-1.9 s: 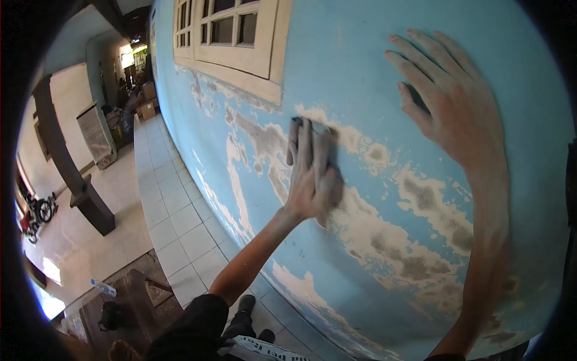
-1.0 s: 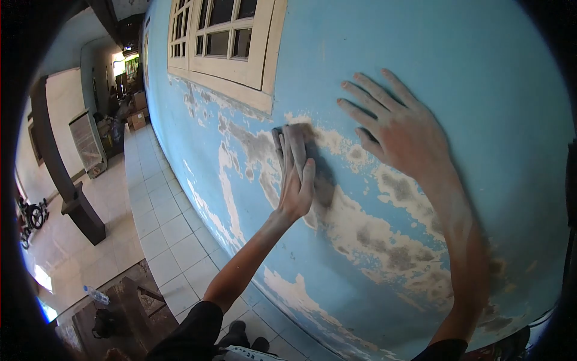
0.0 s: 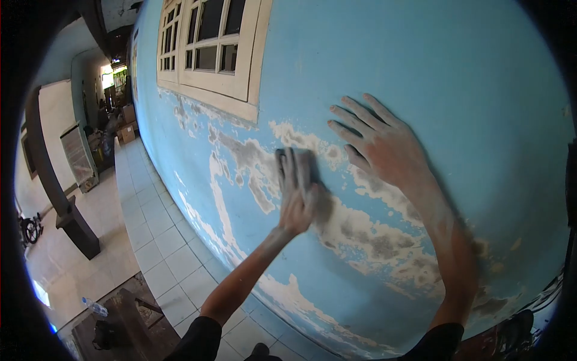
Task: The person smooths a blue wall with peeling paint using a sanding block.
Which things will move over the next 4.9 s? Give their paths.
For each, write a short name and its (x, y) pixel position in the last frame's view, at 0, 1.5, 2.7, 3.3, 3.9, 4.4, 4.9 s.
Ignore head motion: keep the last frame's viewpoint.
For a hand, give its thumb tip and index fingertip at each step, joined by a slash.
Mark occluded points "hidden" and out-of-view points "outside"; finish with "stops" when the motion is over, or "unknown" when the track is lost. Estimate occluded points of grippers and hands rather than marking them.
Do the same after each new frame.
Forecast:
grey sanding block wrapped in sandpaper: (294, 169) (270, 130) (283, 152) (270, 132) (269, 126) (282, 135) (272, 125)
left hand: (317, 187)/(299, 154) (291, 140)/(277, 124) (303, 172)/(288, 140) (291, 146)/(276, 117) (287, 139)/(272, 114) (296, 147)/(283, 129) (289, 135)/(278, 114)
right hand: (344, 153)/(335, 124) (344, 148)/(337, 124) (351, 163)/(345, 136) (352, 164)/(345, 140) stops

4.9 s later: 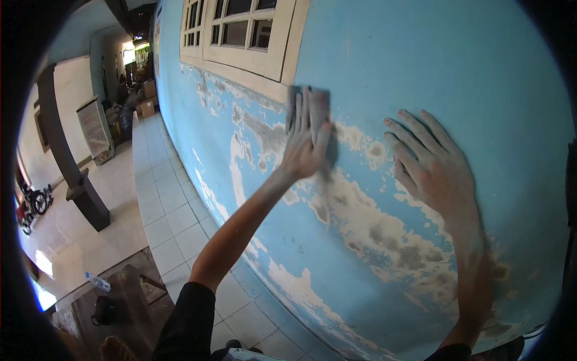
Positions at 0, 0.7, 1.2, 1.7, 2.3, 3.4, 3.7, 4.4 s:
grey sanding block wrapped in sandpaper: (308, 110) (305, 119) (293, 75) (324, 105) (293, 98) (280, 101) (320, 134) (338, 149)
left hand: (328, 124)/(315, 99) (318, 133)/(310, 98) (314, 87)/(304, 81) (343, 126)/(328, 88) (310, 114)/(308, 110) (304, 114)/(299, 107) (333, 163)/(329, 130) (355, 184)/(349, 142)

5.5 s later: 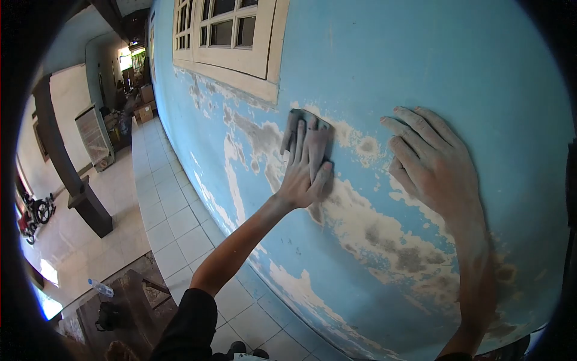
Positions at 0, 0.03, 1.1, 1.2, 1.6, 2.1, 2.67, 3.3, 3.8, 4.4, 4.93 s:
grey sanding block wrapped in sandpaper: (307, 135) (306, 134) (342, 160) (330, 144) (323, 153) (291, 114) (317, 131) (286, 97) (292, 122) (293, 101) (345, 171)
left hand: (327, 165)/(315, 126) (320, 156)/(309, 121) (361, 194)/(353, 146) (347, 180)/(337, 133) (343, 185)/(335, 142) (308, 136)/(296, 96) (327, 162)/(325, 124) (310, 119)/(300, 84) (314, 148)/(304, 110) (313, 129)/(315, 110) (344, 189)/(360, 165)
right hand: (391, 159)/(395, 145) (391, 159)/(395, 145) (391, 156)/(393, 142) (391, 151)/(393, 136) (395, 146)/(387, 121) (395, 143)/(392, 118) (404, 137)/(389, 106) (408, 138)/(391, 106) (411, 136)/(391, 107) (408, 138)/(397, 110) (404, 138)/(397, 111)

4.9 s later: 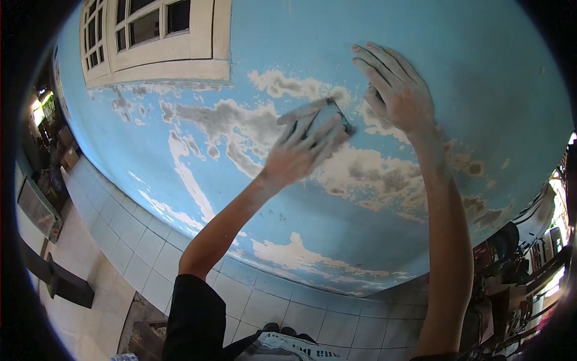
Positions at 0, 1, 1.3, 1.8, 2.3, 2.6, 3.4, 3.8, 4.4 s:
grey sanding block wrapped in sandpaper: (316, 124) (304, 110) (242, 88) (269, 112) (196, 79) (207, 100) (228, 83) (245, 86) (279, 85)
left hand: (319, 139)/(329, 114) (314, 134)/(311, 103) (277, 107)/(261, 74) (286, 138)/(283, 103) (214, 76)/(200, 75) (228, 99)/(205, 87) (254, 93)/(233, 73) (282, 102)/(257, 76) (302, 104)/(291, 71)
right hand: (368, 83)/(359, 61) (369, 84)/(361, 64) (371, 82)/(362, 63) (371, 83)/(361, 62) (373, 82)/(361, 60) (374, 82)/(362, 62) (378, 81)/(363, 60) (375, 83)/(365, 63) (389, 109)/(370, 88)

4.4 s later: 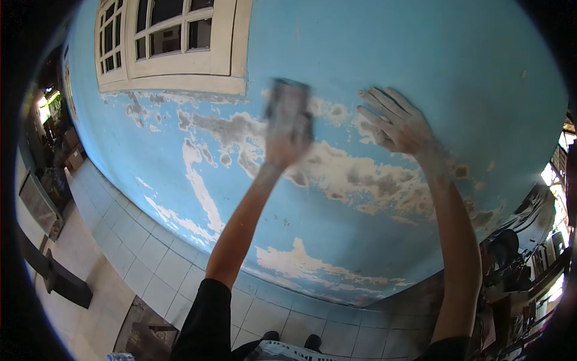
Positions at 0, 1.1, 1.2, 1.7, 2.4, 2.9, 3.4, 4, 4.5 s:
grey sanding block wrapped in sandpaper: (288, 102) (289, 96) (329, 135) (278, 95) (332, 133) (346, 118) (354, 116) (364, 140) (400, 170)
left hand: (307, 118)/(299, 90) (312, 115)/(305, 87) (338, 157)/(349, 136) (297, 111)/(290, 88) (341, 154)/(351, 129) (357, 142)/(352, 111) (372, 148)/(368, 119) (382, 160)/(370, 131) (404, 192)/(412, 168)
right hand: (379, 122)/(363, 105) (396, 131)/(388, 110) (397, 131)/(388, 108) (400, 131)/(390, 109) (403, 131)/(393, 109) (407, 134)/(400, 112) (442, 158)/(436, 139) stops

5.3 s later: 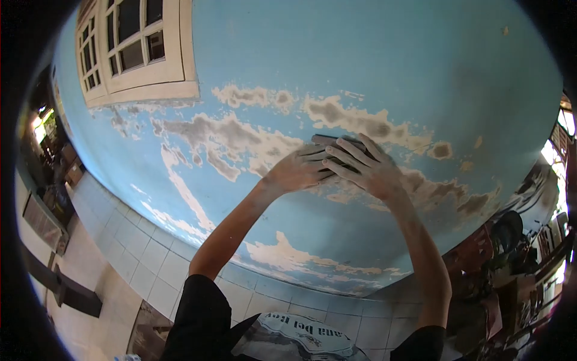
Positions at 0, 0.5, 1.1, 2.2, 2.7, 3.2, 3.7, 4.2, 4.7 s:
grey sanding block wrapped in sandpaper: (335, 153) (302, 132) (288, 127) (349, 152) (386, 159) (370, 158) (373, 162) (396, 178) (390, 180)
left hand: (325, 178)/(337, 168) (236, 53)/(240, 30) (236, 54)/(244, 30) stops
right hand: (343, 178)/(326, 162) (299, 150)/(296, 126) (266, 134)/(281, 112) (319, 162)/(325, 149) (372, 168)/(381, 150) (349, 161)/(362, 140) (366, 175)/(375, 153) (378, 176)/(403, 166) (369, 179)/(389, 168)

